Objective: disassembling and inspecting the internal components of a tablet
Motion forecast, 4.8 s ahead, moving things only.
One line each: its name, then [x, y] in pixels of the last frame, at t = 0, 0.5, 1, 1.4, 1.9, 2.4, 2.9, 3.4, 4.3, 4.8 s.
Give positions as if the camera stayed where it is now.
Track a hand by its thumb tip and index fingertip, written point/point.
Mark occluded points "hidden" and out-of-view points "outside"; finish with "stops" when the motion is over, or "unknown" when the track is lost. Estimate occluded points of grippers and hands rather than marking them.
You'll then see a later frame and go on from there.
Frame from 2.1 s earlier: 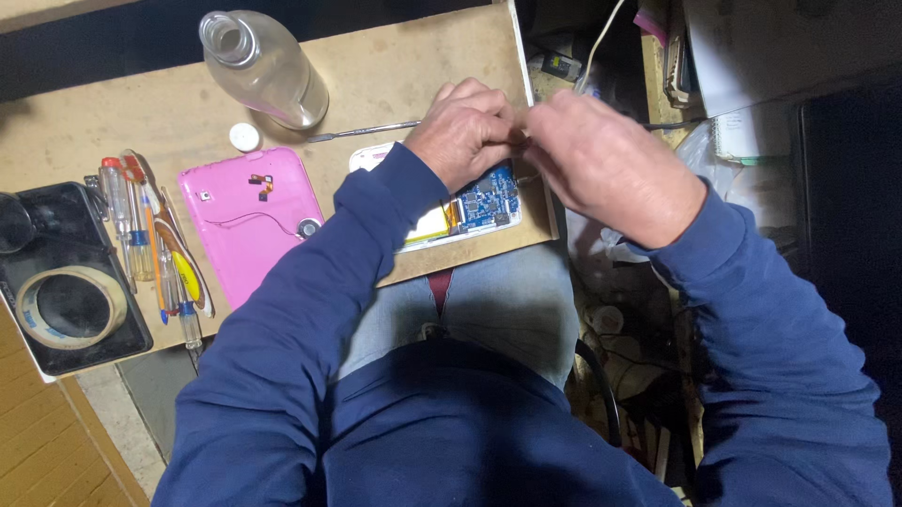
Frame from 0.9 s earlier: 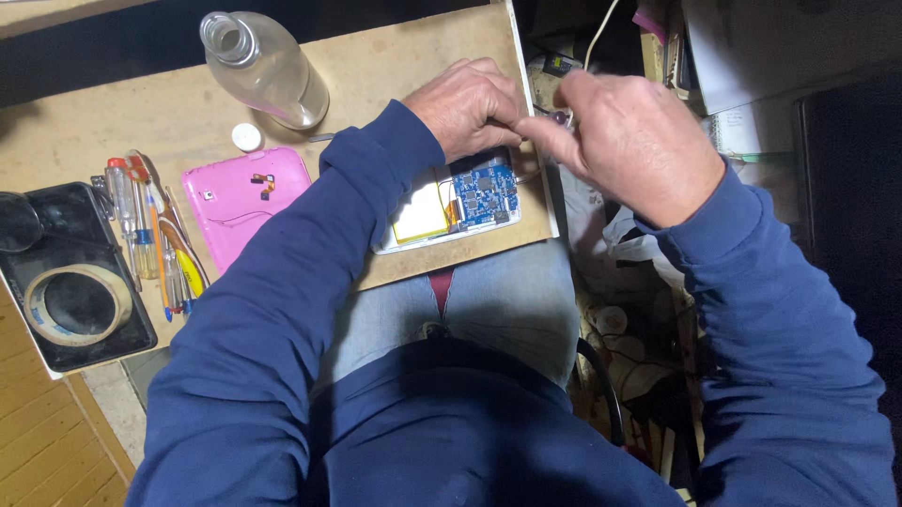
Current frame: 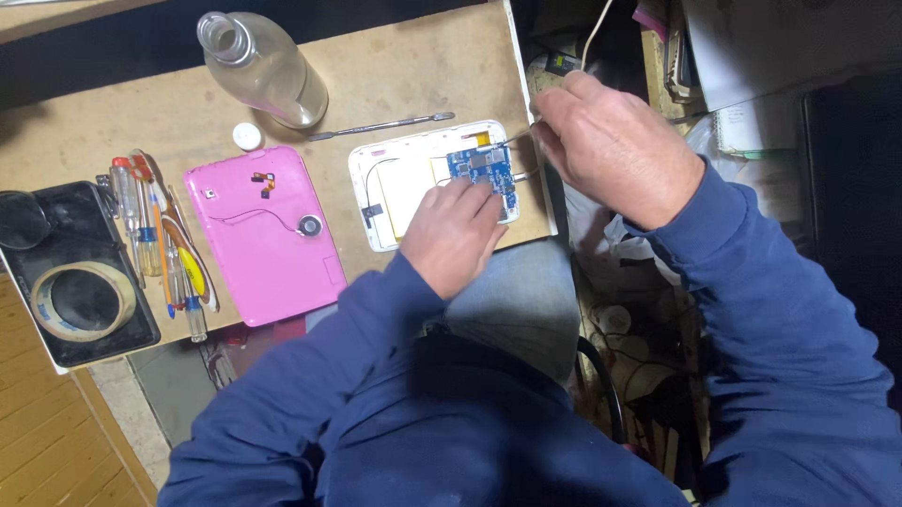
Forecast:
small screwdriver with red and clear purple handle: [531, 131] [526, 135] [531, 138] [533, 142] [535, 152] [548, 140] [549, 143] [546, 146] [543, 146] [517, 142]
left hand: [503, 220]/[490, 210] [499, 235]/[492, 199] stops
right hand: [532, 130]/[550, 123] [532, 128]/[550, 133] [537, 122]/[569, 131] [540, 137]/[564, 134] [539, 143]/[563, 149] [553, 142]/[563, 138] [554, 147]/[561, 139] [551, 146]/[555, 143] [548, 145]/[558, 141] [524, 136]/[548, 144]

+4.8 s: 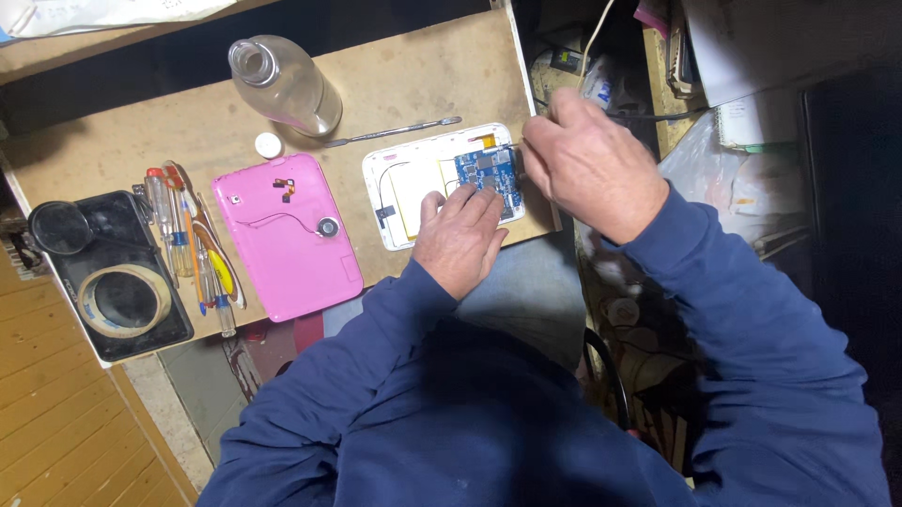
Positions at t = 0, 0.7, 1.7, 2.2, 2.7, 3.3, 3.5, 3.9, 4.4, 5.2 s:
small screwdriver with red and clear purple handle: [521, 145] [525, 141] [515, 140] [517, 144] [530, 144] [561, 131] [578, 129] [597, 137] [596, 139] [519, 175]
left hand: [505, 230]/[500, 198] [504, 229]/[499, 197] [508, 230]/[501, 199] [508, 229]/[502, 199] [509, 230]/[502, 200] [496, 188]/[495, 186] [499, 150]/[492, 158] [504, 140]/[498, 147] [505, 136]/[504, 145] [278, 242]/[278, 245]
right hand: [528, 140]/[551, 146] [527, 130]/[543, 128] [517, 143]/[526, 139] [525, 146]/[530, 135] [538, 153]/[529, 137] [576, 132]/[565, 122] [595, 129]/[586, 121] [611, 136]/[604, 122] [613, 139]/[607, 128] [535, 172]/[530, 167]

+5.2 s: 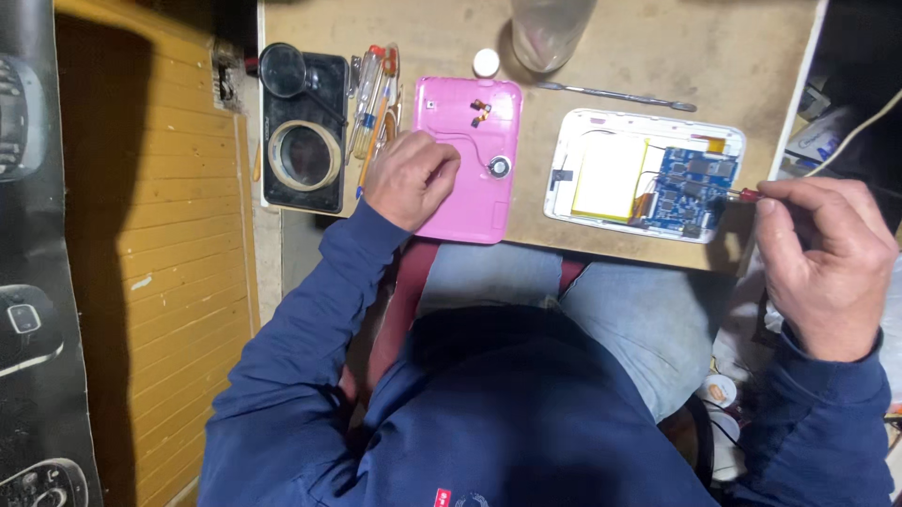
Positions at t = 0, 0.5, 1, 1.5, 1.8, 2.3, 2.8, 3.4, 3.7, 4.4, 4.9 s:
small screwdriver with red and clear purple handle: [747, 194] [707, 192] [708, 196] [799, 191] [817, 217] [804, 236] [799, 245] [796, 246] [793, 242] [787, 239] [780, 228]
left hand: [453, 159]/[450, 162] [449, 159]/[450, 161] [424, 159]/[424, 157] [601, 229]/[610, 214] [661, 246]/[684, 213] [679, 252]/[706, 219] [668, 253]/[703, 221] [667, 259]/[701, 221] unknown
right hand: [771, 198]/[768, 190] [731, 195]/[725, 189] [731, 198]/[728, 190] [829, 199]/[841, 193] [834, 218]/[851, 210] [815, 239]/[823, 233] [810, 248]/[818, 243] [806, 250]/[816, 242] [802, 245]/[809, 236] [797, 244]/[803, 238] [765, 226]/[785, 220]

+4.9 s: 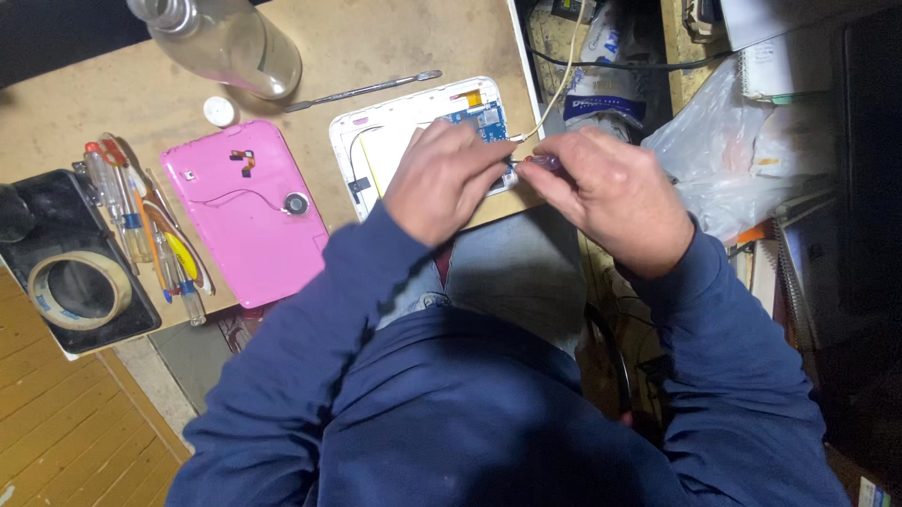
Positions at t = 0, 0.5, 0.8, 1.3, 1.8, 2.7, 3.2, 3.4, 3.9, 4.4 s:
small screwdriver with red and clear purple handle: [538, 162] [533, 161] [530, 162] [531, 168] [521, 167] [526, 169] [537, 169] [542, 169] [533, 161] [546, 162]
left hand: [503, 167]/[510, 147] [525, 170]/[526, 162] [523, 172]/[533, 161] [531, 172]/[530, 163] [525, 176]/[531, 166] [525, 181]/[526, 168] [526, 178]/[522, 173] [528, 178]/[522, 171] [531, 180]/[526, 168] [510, 145]/[521, 127]
right hand: [526, 166]/[539, 153] [518, 178]/[532, 155] [521, 188]/[524, 141] [555, 175]/[559, 169] [545, 182]/[539, 171] [542, 185]/[553, 181] [537, 185]/[548, 183] [528, 188]/[556, 171] [520, 177]/[559, 162] [555, 171]/[561, 154]

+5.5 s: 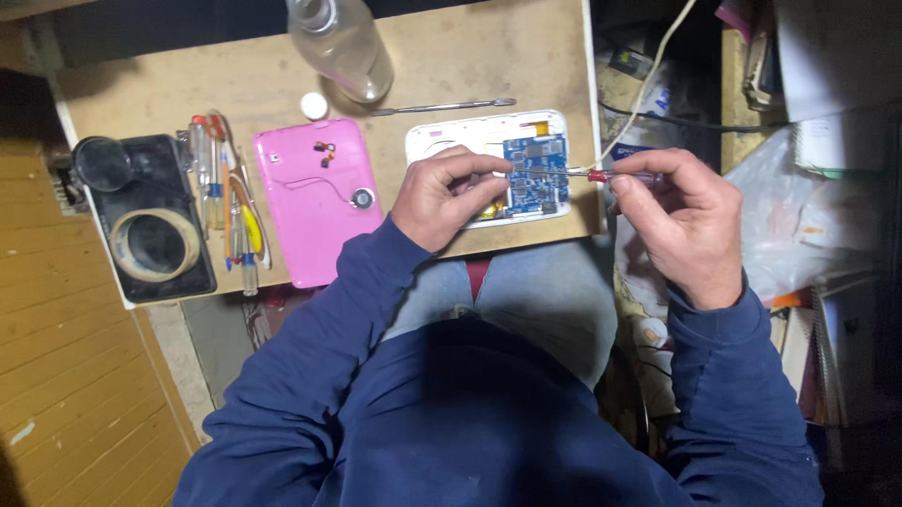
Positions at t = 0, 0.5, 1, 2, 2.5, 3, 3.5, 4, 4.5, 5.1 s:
small screwdriver with red and clear purple handle: [593, 175] [523, 169] [462, 191] [465, 181] [668, 165] [734, 193] [730, 212] [762, 187] [844, 160] [860, 153]
left hand: [504, 183]/[510, 168] [480, 178]/[485, 170] [326, 215]/[327, 208] [300, 231]/[300, 223] [505, 215]/[507, 196] [541, 253]/[545, 223] [537, 249]/[544, 212] [559, 211]/[547, 123] [557, 210]/[546, 121] [552, 223]/[547, 116]
right hand: [616, 180]/[619, 168] [579, 175]/[581, 164] [560, 182]/[565, 173] [558, 179]/[562, 172] [651, 196]/[664, 181] [657, 212]/[670, 202] [646, 232]/[654, 217] [648, 227]/[653, 217] [650, 224]/[658, 209] [656, 219]/[665, 208]

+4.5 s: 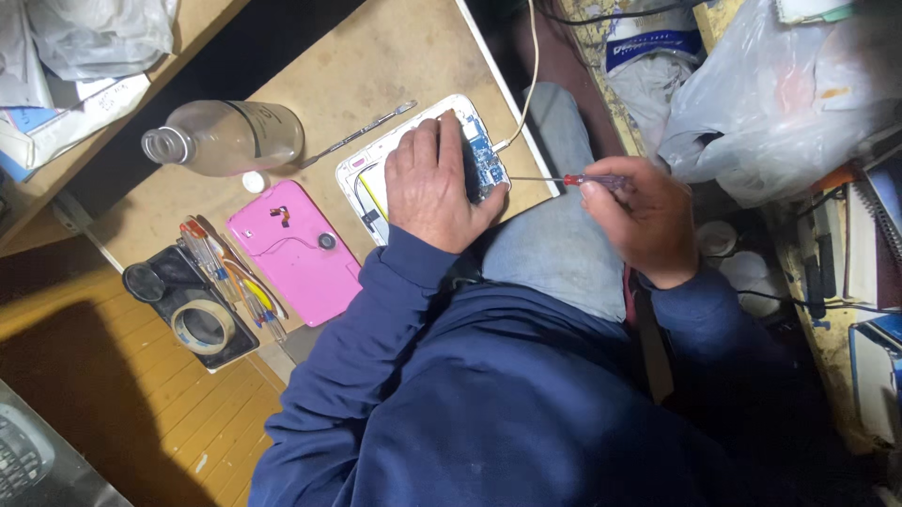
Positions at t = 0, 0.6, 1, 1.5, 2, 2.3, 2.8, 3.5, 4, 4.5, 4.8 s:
small screwdriver with red and clear purple handle: [569, 180] [574, 174] [525, 201] [448, 207] [373, 261] stops
opened white tablet with blue circuit board: [423, 169] [423, 169] [423, 169] [423, 169] [403, 174] [401, 182] [394, 189] [394, 193] [399, 195] [392, 193] [392, 191]
white charging cable: [536, 76] [536, 76] [536, 76] [536, 76] [499, 54] [494, 53] [503, 50] [502, 55] [488, 56] [502, 32] hidden
left hand: [500, 191]/[449, 115] [500, 206]/[448, 109] [483, 209]/[425, 108] [466, 225]/[397, 111] [461, 226]/[390, 117] [455, 227]/[389, 121] [451, 233]/[385, 130] [451, 244]/[387, 139] [454, 247]/[386, 138] [443, 247]/[368, 138] [441, 249]/[370, 138]
right hand: [586, 182]/[589, 164] [590, 174]/[594, 161] [561, 195]/[567, 184] [510, 183]/[525, 181] [469, 153]/[474, 142] [463, 161]/[473, 152] [462, 172]/[467, 162] [470, 178]/[480, 166] [473, 171]/[481, 165] [479, 152]/[479, 139] [497, 70]/[505, 48]

